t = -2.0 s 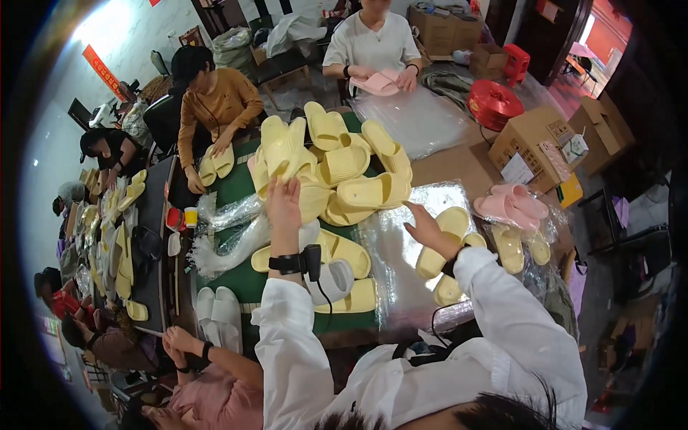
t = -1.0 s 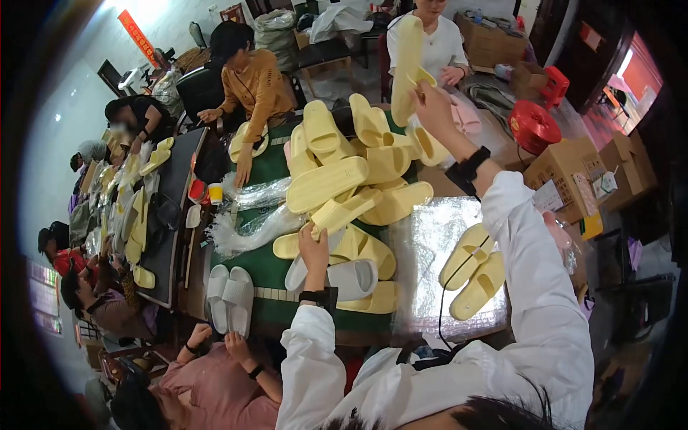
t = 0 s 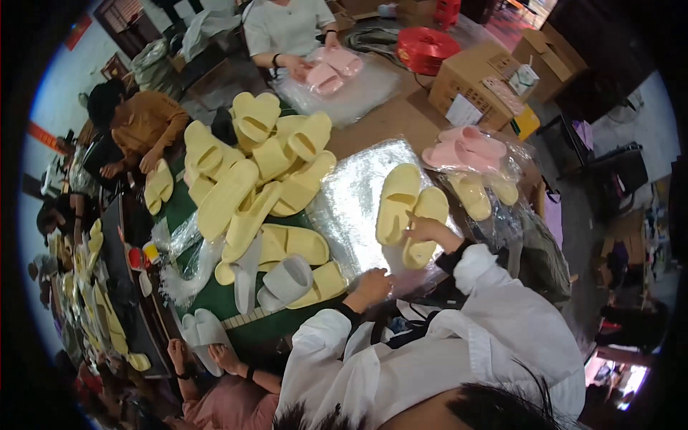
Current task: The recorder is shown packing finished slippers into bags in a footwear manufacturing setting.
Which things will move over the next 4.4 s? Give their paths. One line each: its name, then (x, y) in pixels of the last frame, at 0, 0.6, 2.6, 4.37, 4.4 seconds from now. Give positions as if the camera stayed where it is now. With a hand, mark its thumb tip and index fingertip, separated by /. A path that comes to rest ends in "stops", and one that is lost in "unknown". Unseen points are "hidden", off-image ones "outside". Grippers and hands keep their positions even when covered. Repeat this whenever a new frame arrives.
pair of yellow slippers: (412, 215) (414, 220) (451, 298) (448, 267) (449, 266)
left hand: (388, 286)/(391, 280) (390, 287)/(391, 276) (387, 250)/(385, 247) (403, 255)/(421, 244) (403, 256)/(421, 245)
right hand: (404, 239)/(404, 218) (409, 228)/(414, 218) (428, 296)/(422, 284) (418, 265)/(423, 252) (420, 264)/(425, 251)

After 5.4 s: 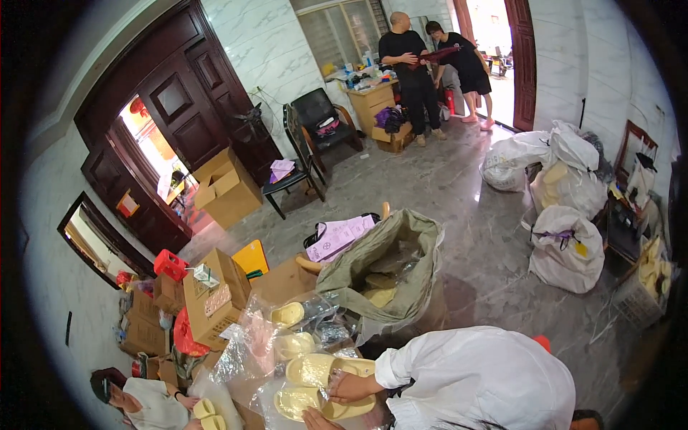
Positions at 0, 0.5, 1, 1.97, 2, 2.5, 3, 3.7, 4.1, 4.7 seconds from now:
pair of yellow slippers: (328, 388) (335, 391) (338, 395) (343, 385) (344, 384) (320, 384) (346, 372) (356, 396) (358, 388) (352, 374)
clear plastic bag: (269, 360) (290, 393) (303, 397) (298, 400) (298, 401) (286, 375) (291, 428) (309, 412) (306, 410) (303, 405)
left hand: (323, 419)/(312, 409) (316, 419)/(306, 410) (328, 407)/(312, 399) (328, 420)/(318, 410) (329, 421)/(320, 411) (335, 410)/(319, 398) (297, 413)/(299, 413) (317, 406)/(318, 410) (324, 405)/(324, 401) (325, 414)/(315, 404)
right hand: (334, 399)/(335, 395) (342, 402)/(331, 398) (344, 407)/(333, 402) (344, 397)/(335, 390) (344, 397)/(336, 390) (350, 396)/(336, 389) (354, 373)/(349, 371) (349, 387)/(348, 388) stops

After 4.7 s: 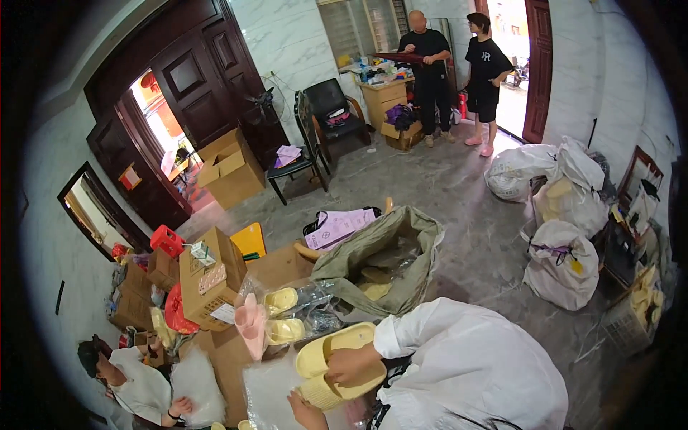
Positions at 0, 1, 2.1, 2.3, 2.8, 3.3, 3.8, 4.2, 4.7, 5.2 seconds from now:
pair of yellow slippers: (340, 364) (284, 374) (312, 317) (333, 272) (373, 270) (328, 309) (328, 309) (328, 309) (328, 309) hidden
clear plastic bag: (288, 392) (261, 343) (348, 364) (363, 293) (390, 267) hidden hidden hidden hidden hidden
bagged pink and yellow slippers: (268, 319) (268, 319) (268, 319) (268, 319) (268, 319) (268, 319) (265, 322) (284, 295) (412, 259) (376, 289)
green woven sack: (382, 262) (382, 262) (382, 262) (382, 262) (382, 262) (370, 272) (367, 275) (381, 284) (384, 278) (373, 276)
left hand: (309, 403)/(300, 392) (333, 390)/(332, 372) (343, 349)/(349, 339) (382, 304)/(372, 285) (398, 310)/(384, 294) (381, 321)/(377, 320) (385, 326)/(382, 325) (381, 325)/(379, 323) (388, 325)/(385, 320) (390, 328)/(388, 319)
right hand: (337, 381)/(336, 377) (331, 376)/(320, 366) (367, 359)/(342, 343) (379, 262)/(370, 255) (393, 233)/(390, 231) (286, 343)/(252, 327) (281, 320)/(279, 321) (300, 251)/(295, 251) (395, 243)/(396, 243) (395, 281)/(392, 276)

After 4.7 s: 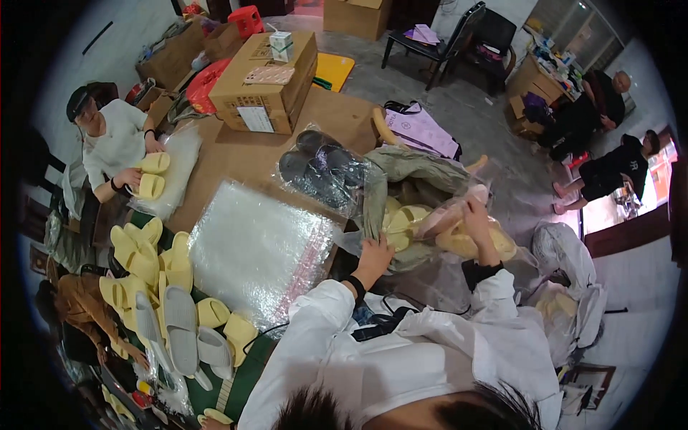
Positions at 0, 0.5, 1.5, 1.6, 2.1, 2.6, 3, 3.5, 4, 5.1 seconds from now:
bagged pink and yellow slippers: (462, 228) (402, 212) (426, 183) stops
bagged black slippers: (323, 170) (323, 170) (378, 164) (423, 174) (434, 214) (421, 218) (419, 212) (409, 215) (413, 206) (413, 206)
green woven sack: (425, 215) (418, 203) (434, 196) (438, 202) (419, 203) (426, 204) (422, 204) (420, 204) (423, 212) (408, 197)
left hand: (386, 254)/(387, 247) (385, 259)/(391, 250) (377, 254)/(381, 248) (385, 248)/(388, 239) (370, 253)/(371, 249) (383, 249)/(388, 243) (385, 251)/(390, 245) (380, 252)/(384, 244) (392, 243)/(393, 237) (274, 274)/(260, 257)
right hand: (467, 202)/(466, 202) (424, 222)/(424, 215) (373, 129)/(368, 135) (410, 130)/(403, 134) (441, 182)/(436, 184) (378, 230)/(378, 225) (372, 225)/(368, 222) (436, 209)/(446, 204) (439, 257)/(437, 253) (292, 249)/(284, 233)

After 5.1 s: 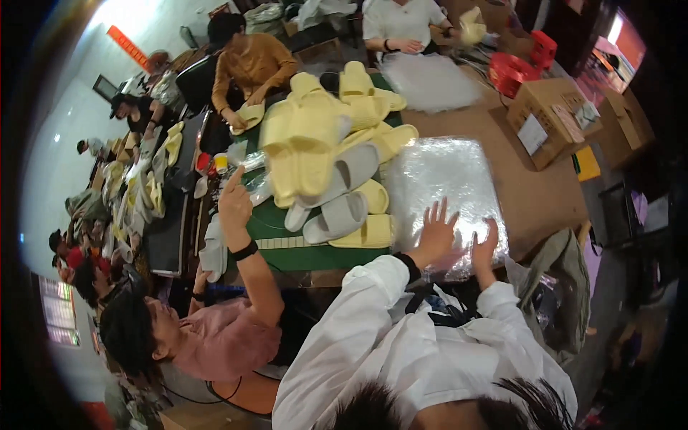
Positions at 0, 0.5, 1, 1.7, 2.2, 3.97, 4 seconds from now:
pair of yellow slippers: (301, 145) (301, 145) (301, 145) (398, 147) (438, 104) (468, 202) (472, 201)
left hand: (450, 232)/(456, 212) (352, 157)/(332, 134) (378, 145)/(369, 121) (385, 127)/(384, 124) (397, 93)/(399, 90) (421, 265)/(429, 252) (421, 266)/(429, 252)
right hand: (476, 234)/(486, 220) (424, 252)/(430, 236) (446, 275)/(452, 270) (456, 300)/(461, 297) (455, 276)/(458, 272) (454, 208)/(456, 204) (456, 207)/(458, 204)

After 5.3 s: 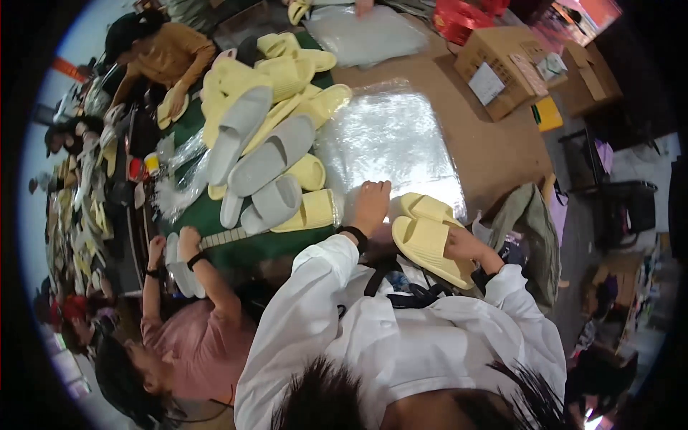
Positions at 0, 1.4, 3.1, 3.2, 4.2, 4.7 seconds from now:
pair of yellow slippers: (434, 239) (398, 160) (495, 158) stops
clear plastic bag: (389, 161) (398, 164) (495, 160) stops
pair of grey slippers: (256, 145) (256, 145) (262, 136) (247, 117) (402, 186) (422, 160)
left hand: (386, 193)/(388, 187) (431, 209)/(435, 201) (275, 116)/(274, 104) (321, 76)/(323, 62) (366, 191)/(361, 171) (372, 221)/(371, 206)
right hand: (443, 248)/(434, 231) (412, 196)/(410, 174) (390, 220)/(389, 209) (385, 208)/(385, 202) (435, 196)/(446, 183) (434, 163)/(446, 149)

